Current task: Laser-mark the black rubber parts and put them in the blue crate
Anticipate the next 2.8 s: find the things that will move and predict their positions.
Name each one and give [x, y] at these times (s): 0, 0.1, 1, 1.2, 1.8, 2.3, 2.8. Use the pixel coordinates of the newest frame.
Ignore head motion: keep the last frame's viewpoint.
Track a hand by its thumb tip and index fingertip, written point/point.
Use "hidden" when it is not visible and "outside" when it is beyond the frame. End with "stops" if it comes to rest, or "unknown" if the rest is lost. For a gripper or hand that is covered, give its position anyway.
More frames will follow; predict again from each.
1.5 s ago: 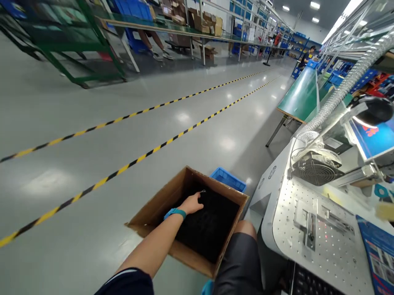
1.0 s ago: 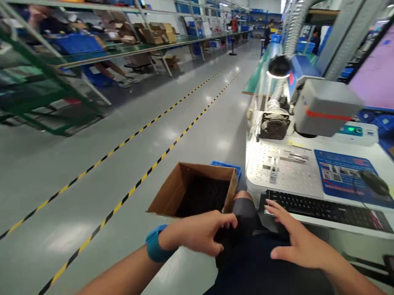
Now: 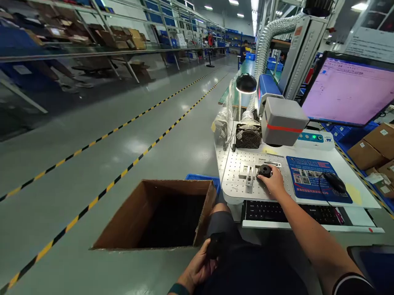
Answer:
right hand: [260, 176]/[267, 166] [260, 175]/[266, 166] [258, 175]/[266, 166] [261, 176]/[268, 169] [260, 176]/[267, 168] [261, 176]/[266, 168] [287, 209]/[283, 199]

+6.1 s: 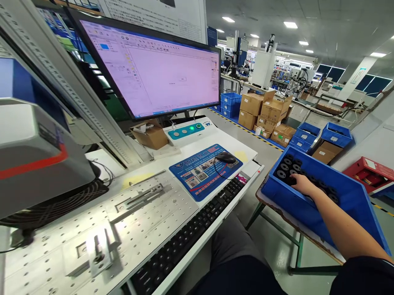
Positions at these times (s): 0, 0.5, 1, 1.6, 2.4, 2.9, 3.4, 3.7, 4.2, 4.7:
black rubber part: hidden outside outside outside [123, 230] [122, 231] [125, 229] [127, 228] [123, 230] [123, 230]
right hand: [292, 187]/[290, 177] [277, 190]/[278, 180] outside outside [115, 246]/[130, 221] [118, 242]/[137, 214] [124, 241]/[138, 226] [123, 242]/[137, 222] [175, 260]/[167, 247] [185, 266]/[175, 256]

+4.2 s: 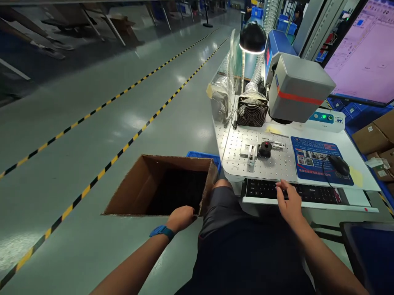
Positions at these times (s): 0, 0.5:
right hand: [280, 190]/[281, 179] [279, 199]/[278, 188]

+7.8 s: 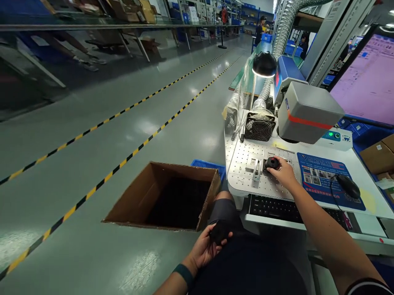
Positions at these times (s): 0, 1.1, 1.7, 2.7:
right hand: [269, 169]/[272, 157] [268, 171]/[272, 168] [293, 213]/[287, 204] [288, 188]/[285, 182]

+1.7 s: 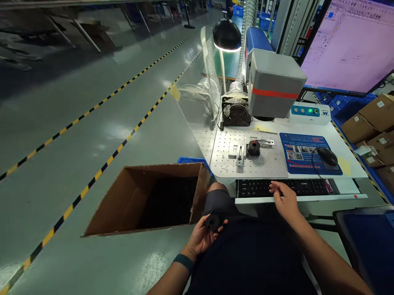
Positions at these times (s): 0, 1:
right hand: [277, 190]/[272, 183] [270, 168]/[267, 163]

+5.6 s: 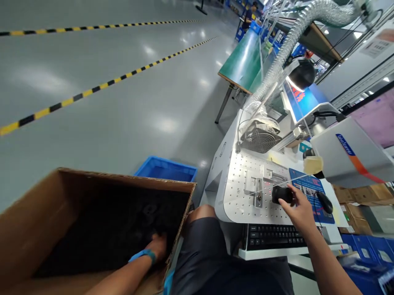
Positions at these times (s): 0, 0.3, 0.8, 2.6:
black rubber part: [282, 195] [273, 187] [275, 187] [281, 191]
left hand: [174, 243]/[172, 236] [164, 248]/[166, 236] [163, 230]/[152, 227] [207, 278]/[213, 282]
right hand: [282, 200]/[287, 185] [272, 191]/[277, 175] [270, 192]/[280, 178] [296, 259]/[289, 247]

